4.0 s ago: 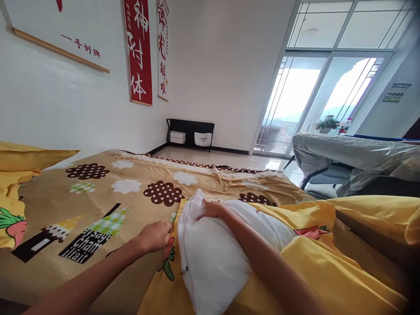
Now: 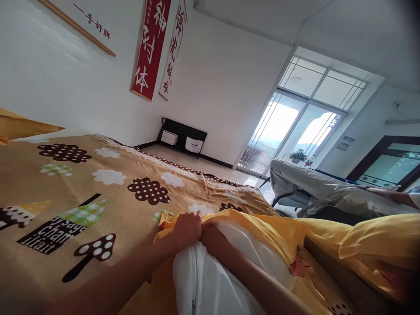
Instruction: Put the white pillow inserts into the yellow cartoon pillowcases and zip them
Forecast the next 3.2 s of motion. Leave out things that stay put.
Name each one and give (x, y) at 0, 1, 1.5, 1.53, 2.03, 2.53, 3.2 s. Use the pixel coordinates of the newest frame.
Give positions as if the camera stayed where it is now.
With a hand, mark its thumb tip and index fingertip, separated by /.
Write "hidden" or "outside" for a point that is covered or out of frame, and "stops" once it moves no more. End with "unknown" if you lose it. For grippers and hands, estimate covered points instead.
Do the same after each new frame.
white pillow insert: (226, 276) (222, 286) (220, 284) (219, 284) (217, 282) (222, 225) (214, 239)
yellow cartoon pillowcase: (256, 241) (258, 243) (256, 242) (257, 241) (246, 234) (218, 279) (214, 289)
left hand: (198, 223)/(199, 220) (200, 231)/(195, 228) (207, 223)/(212, 217) (208, 224)/(214, 219) (188, 216)/(188, 213) (198, 224)/(199, 223) (189, 271)/(184, 262)
right hand: (199, 236)/(196, 238) (209, 255)/(202, 251) unknown

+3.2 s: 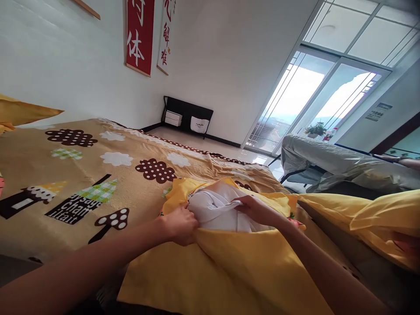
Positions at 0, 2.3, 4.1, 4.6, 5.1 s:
white pillow insert: (220, 213) (205, 156) (192, 171) (201, 173) (197, 176)
yellow cartoon pillowcase: (220, 254) (207, 205) (185, 207) (196, 213) (194, 215)
left hand: (196, 239)/(192, 232) (141, 142)/(136, 154) unknown
right hand: (236, 207)/(238, 215) (281, 205)/(281, 217) (264, 214)/(264, 221) (283, 230)/(281, 239) (273, 219)/(273, 222)

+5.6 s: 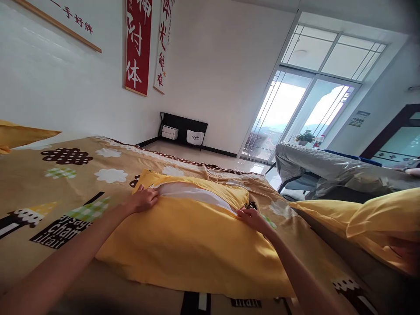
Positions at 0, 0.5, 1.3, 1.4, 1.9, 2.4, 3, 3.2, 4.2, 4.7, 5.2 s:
white pillow insert: (194, 194) (204, 178) (196, 204) (196, 211) (200, 193) (197, 171) (187, 180) (194, 174) (183, 199) (186, 191) (184, 202)
yellow cartoon pillowcase: (194, 232) (196, 218) (194, 236) (190, 239) (195, 230) (189, 211) (186, 213) (182, 215) (176, 236) (178, 234) (176, 238)
left hand: (158, 198)/(159, 201) (162, 168)/(157, 172) (161, 204)/(156, 207) (163, 214)/(158, 218) (160, 182)/(154, 186) (148, 157)/(140, 162) (140, 165)/(131, 167) (144, 170)/(135, 172) (149, 208)/(145, 214) (143, 182)/(139, 185) unknown
right hand: (235, 209)/(243, 223) (256, 186)/(255, 186) (235, 224)/(240, 225) (228, 233)/(234, 230) (249, 202)/(249, 203) (251, 176)/(251, 178) (243, 189)/(245, 193) (249, 183)/(252, 187) (216, 220)/(216, 223) (229, 203)/(230, 206) (212, 223)/(214, 228)

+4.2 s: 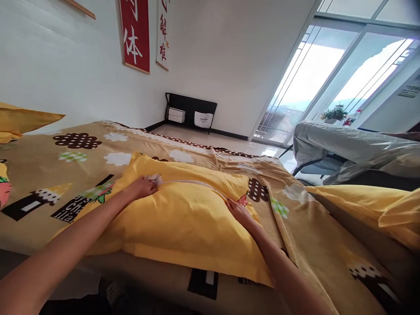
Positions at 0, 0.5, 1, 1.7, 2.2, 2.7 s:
white pillow insert: (190, 183) (193, 174) (191, 185) (193, 183) (181, 180) (181, 180)
left hand: (157, 191)/(153, 196) (148, 165)/(144, 168) unknown
right hand: (224, 204)/(224, 207) (239, 188)/(240, 191) (220, 207)/(222, 211) (238, 199)/(238, 205) (233, 192)/(238, 201) (235, 198)/(239, 207)

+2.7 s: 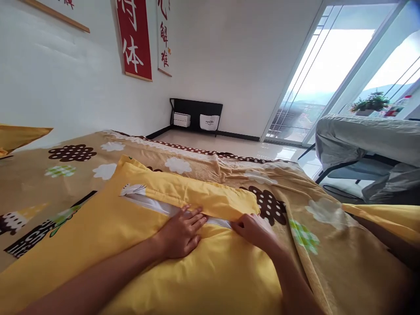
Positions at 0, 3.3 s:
white pillow insert: (167, 208) (167, 199)
yellow cartoon pillowcase: (174, 254) (188, 246)
left hand: (200, 238)/(208, 221) (230, 209)/(223, 198)
right hand: (236, 223)/(242, 235) (268, 209)/(262, 204)

